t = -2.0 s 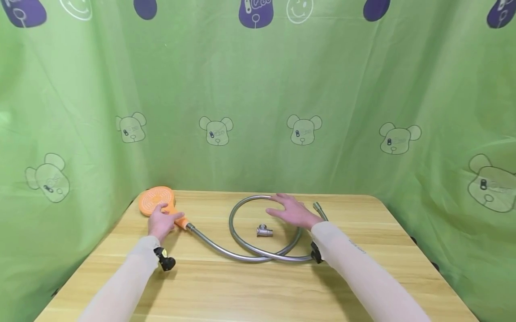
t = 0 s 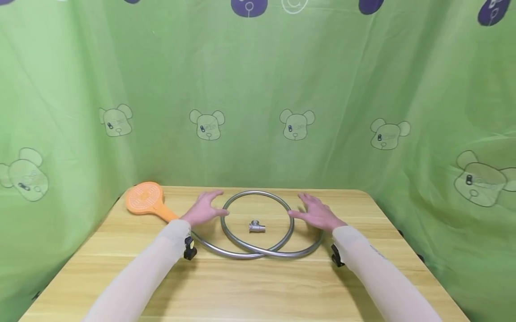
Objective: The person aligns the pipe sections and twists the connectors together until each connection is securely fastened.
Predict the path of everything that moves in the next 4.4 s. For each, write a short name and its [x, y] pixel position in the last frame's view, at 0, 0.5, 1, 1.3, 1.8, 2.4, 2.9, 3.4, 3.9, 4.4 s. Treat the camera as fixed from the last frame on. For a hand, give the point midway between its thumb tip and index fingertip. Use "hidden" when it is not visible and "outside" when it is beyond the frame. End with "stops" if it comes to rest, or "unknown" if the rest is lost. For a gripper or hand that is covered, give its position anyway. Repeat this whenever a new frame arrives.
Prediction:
left hand: [239, 201] [248, 204] [256, 208] [261, 213] [266, 218] [266, 219] [267, 219] [270, 224] stops
right hand: [307, 202] [317, 203] [325, 206] [326, 208] [327, 211] stops

